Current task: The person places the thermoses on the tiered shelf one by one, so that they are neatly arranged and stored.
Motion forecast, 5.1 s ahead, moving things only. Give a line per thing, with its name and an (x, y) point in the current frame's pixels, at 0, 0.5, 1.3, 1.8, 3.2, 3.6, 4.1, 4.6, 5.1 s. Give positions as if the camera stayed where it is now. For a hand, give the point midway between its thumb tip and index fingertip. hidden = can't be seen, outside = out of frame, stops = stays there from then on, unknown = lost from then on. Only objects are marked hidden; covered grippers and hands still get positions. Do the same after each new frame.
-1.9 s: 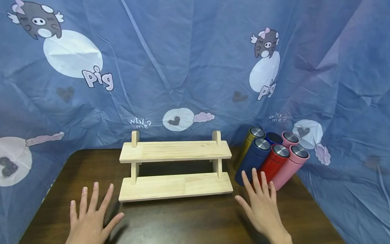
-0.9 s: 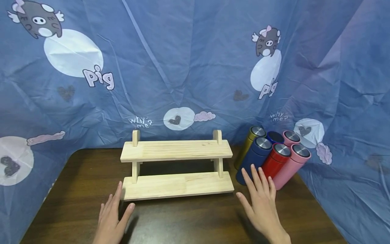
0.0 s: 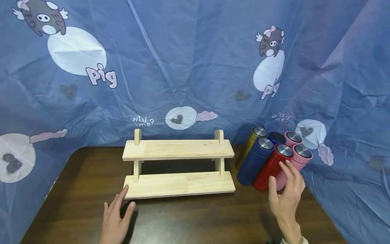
pink thermos: (292, 167) (292, 167) (290, 168) (289, 168) (305, 169) (308, 168) (299, 170) (283, 171) (258, 167)
right hand: (271, 166) (297, 156) (296, 156) (294, 156) (312, 157) (316, 157) (307, 156) (293, 156) (266, 151)

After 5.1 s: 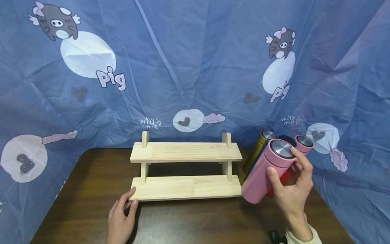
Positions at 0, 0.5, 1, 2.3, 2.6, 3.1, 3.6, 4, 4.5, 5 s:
pink thermos: (268, 171) (242, 165) (218, 158) (176, 130) (168, 126) (162, 124) (161, 125) stops
right hand: (276, 156) (247, 149) (223, 140) (179, 112) (171, 109) (165, 109) (164, 109) (159, 109) (160, 109) (169, 111)

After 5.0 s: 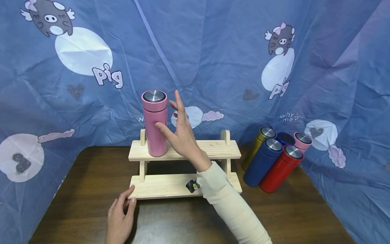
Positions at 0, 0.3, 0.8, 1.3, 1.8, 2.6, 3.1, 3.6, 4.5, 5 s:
right hand: (167, 108) (177, 111) (193, 126) (212, 142) (229, 154) (261, 162) (277, 156) (285, 155) (282, 157) (281, 157)

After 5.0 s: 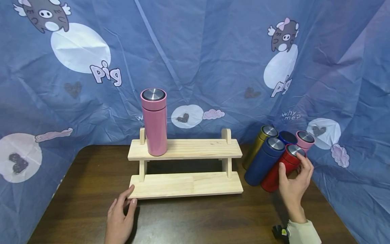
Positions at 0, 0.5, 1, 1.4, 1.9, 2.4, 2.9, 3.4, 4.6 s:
red thermos: (283, 168) (283, 168) (286, 169) (290, 170) (289, 172) (278, 174) (265, 166) (249, 153) (209, 127)
right hand: (283, 157) (284, 157) (289, 157) (296, 158) (295, 159) (285, 159) (270, 152) (253, 138) (209, 113)

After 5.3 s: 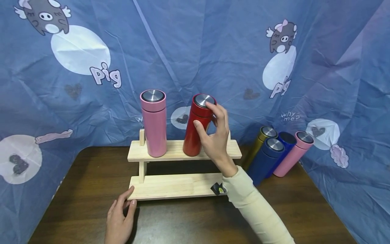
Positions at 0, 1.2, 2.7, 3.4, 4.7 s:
right hand: (199, 113) (195, 111) (227, 129) (248, 150) (270, 151)

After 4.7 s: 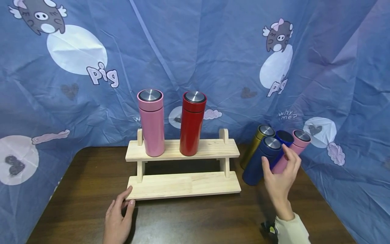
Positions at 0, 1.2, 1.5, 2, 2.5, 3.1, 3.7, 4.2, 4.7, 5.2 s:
navy blue thermos with silver top: (262, 161) (262, 161) (262, 161) (264, 161) (264, 153) (247, 138) (232, 126) (229, 122) stops
right hand: (268, 150) (262, 151) (262, 152) (268, 151) (269, 144) (253, 128) (237, 115) (233, 112) (229, 111) (229, 112)

